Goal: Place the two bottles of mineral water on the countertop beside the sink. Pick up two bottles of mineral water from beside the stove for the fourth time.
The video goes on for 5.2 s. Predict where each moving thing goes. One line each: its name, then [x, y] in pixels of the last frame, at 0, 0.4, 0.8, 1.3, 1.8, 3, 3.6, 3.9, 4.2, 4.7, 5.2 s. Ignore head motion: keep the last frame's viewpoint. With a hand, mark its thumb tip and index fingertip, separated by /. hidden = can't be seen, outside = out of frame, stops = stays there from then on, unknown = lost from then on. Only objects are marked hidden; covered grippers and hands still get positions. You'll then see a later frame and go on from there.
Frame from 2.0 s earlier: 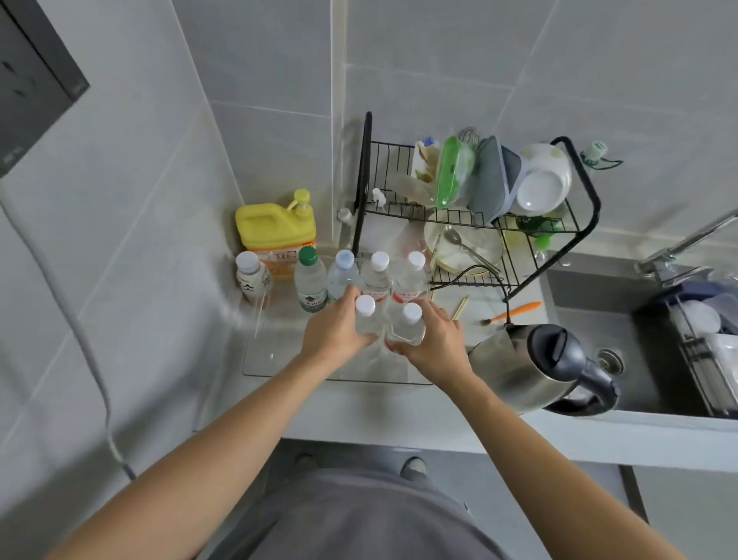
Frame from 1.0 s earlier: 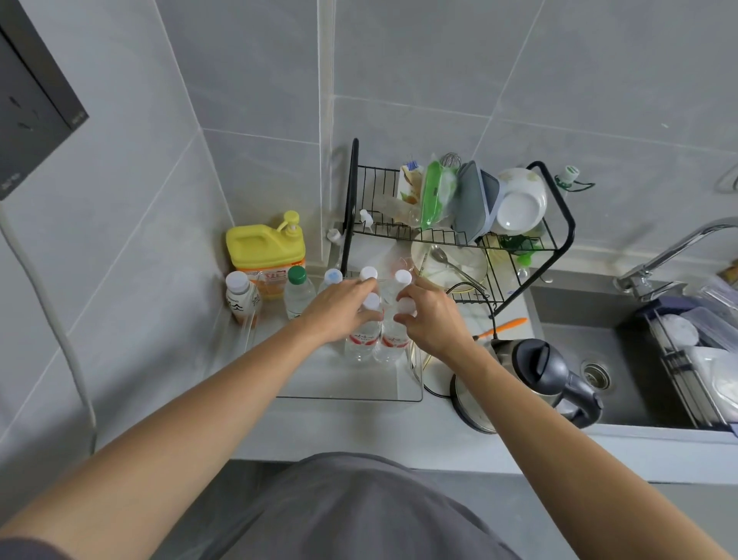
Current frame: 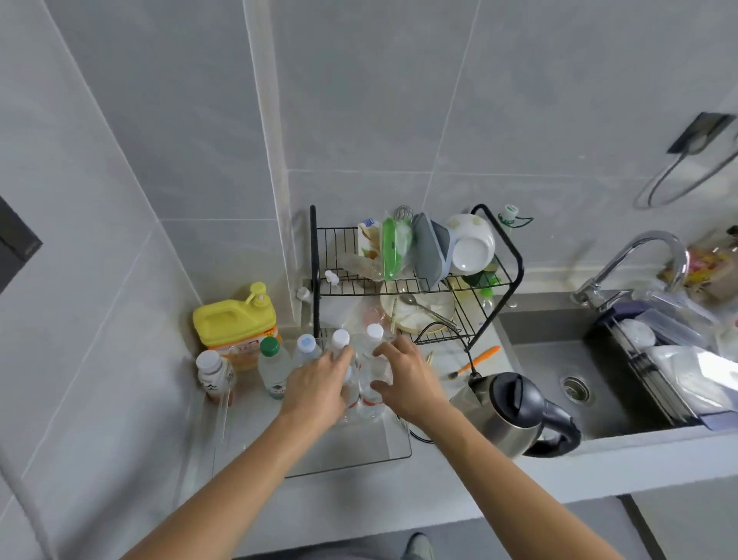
left hand: [345, 385]/[347, 349] [450, 364]/[443, 322] outside outside unknown
right hand: [373, 384]/[376, 355] [502, 370]/[516, 342] outside unknown

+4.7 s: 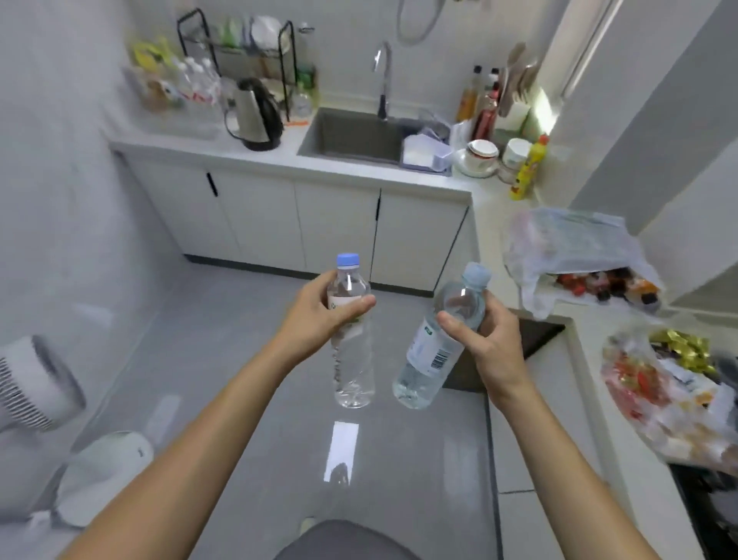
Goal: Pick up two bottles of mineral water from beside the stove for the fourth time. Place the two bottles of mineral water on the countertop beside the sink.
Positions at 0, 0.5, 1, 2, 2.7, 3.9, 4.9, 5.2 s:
clear water bottle with dark blue cap: [351, 333] [248, 223] [180, 148] [120, 45] [145, 66] [154, 70] stops
pale blue water bottle with barcode label: [439, 339] [310, 206] [233, 121] [156, 38] [160, 59] [163, 68] stops
left hand: [371, 301]/[360, 293] [254, 181]/[245, 186] [184, 120]/[167, 123] [123, 24]/[112, 31] [154, 58]/[143, 56] [163, 73]/[158, 66] [163, 77]/[165, 71] [160, 75]/[163, 69]
right hand: [441, 321]/[448, 305] [301, 186]/[314, 170] [222, 110]/[225, 93] [149, 32]/[156, 21] [158, 66]/[161, 51] [177, 69]/[168, 66] [174, 73]/[176, 68] [174, 73]/[177, 68]

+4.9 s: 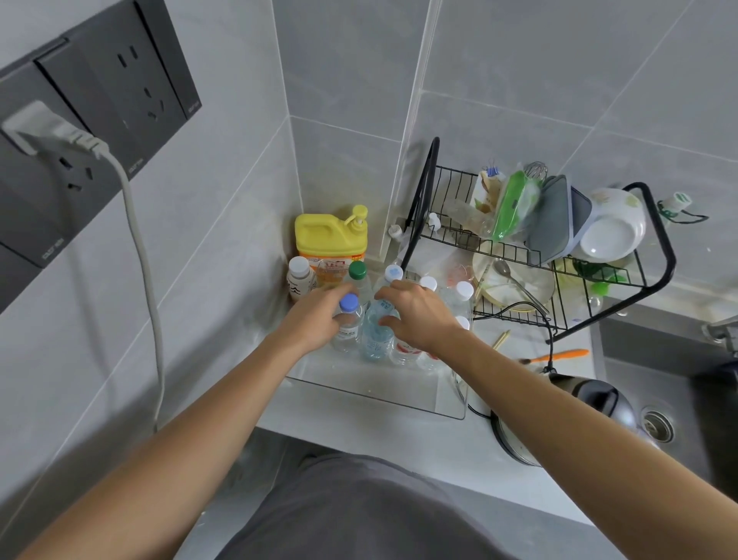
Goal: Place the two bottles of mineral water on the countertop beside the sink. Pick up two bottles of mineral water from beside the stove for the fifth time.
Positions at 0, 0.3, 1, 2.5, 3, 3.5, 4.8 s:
left hand: [352, 317]/[355, 295] [348, 317]/[354, 299] [578, 359]/[588, 305] unknown
right hand: [382, 318]/[380, 295] [383, 318]/[383, 295] [640, 407]/[689, 362] unknown

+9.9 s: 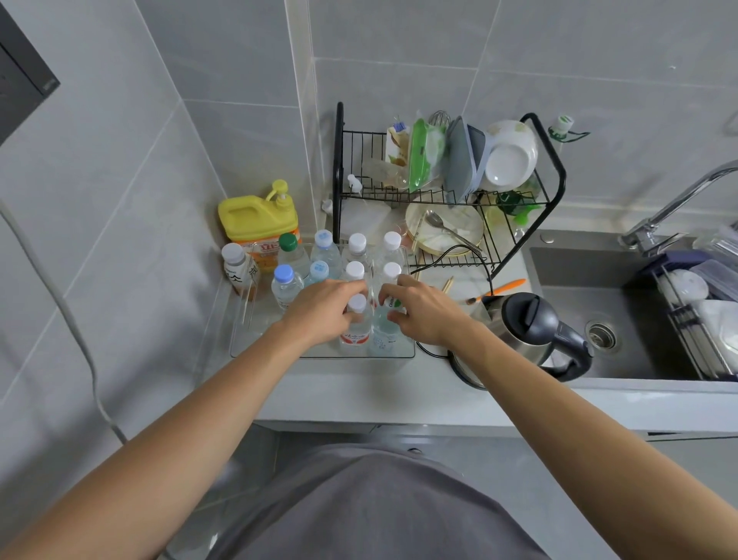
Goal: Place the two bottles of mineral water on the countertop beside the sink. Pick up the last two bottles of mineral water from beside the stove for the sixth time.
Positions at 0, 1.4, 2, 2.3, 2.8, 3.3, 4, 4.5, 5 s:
left hand: [358, 314]/[357, 303] [378, 300]/[366, 274] outside outside unknown
right hand: [390, 313]/[384, 299] [403, 310]/[415, 290] outside outside unknown

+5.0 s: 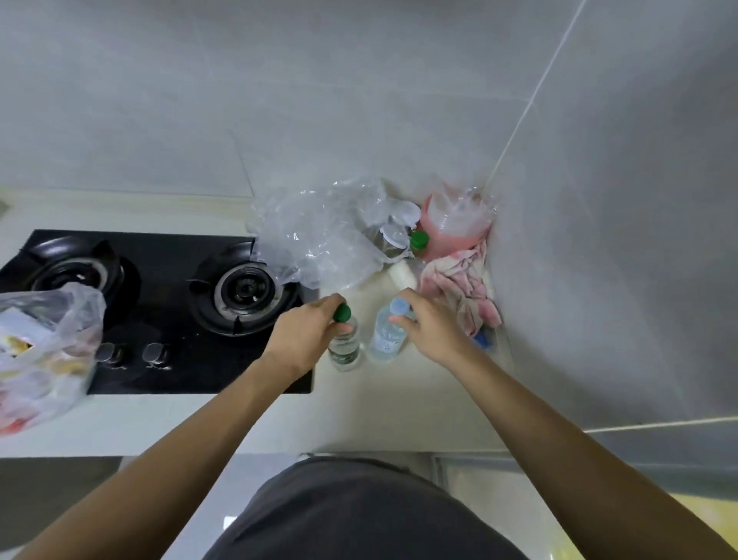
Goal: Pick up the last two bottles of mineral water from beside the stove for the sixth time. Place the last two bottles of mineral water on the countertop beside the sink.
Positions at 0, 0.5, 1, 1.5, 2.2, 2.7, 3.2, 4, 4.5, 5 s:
green-capped water bottle with green label: [344, 338] [332, 375] [323, 368] [161, 404] hidden hidden hidden hidden hidden hidden
light blue water bottle with blue lettering: [389, 330] [378, 373] [379, 367] [270, 344] outside hidden hidden hidden hidden hidden
left hand: [348, 324]/[338, 312] [343, 374]/[333, 355] [334, 394]/[325, 361] [182, 409]/[154, 385] unknown
right hand: [392, 316]/[403, 312] [373, 381]/[377, 356] [365, 380]/[380, 347] [251, 364]/[264, 306] unknown

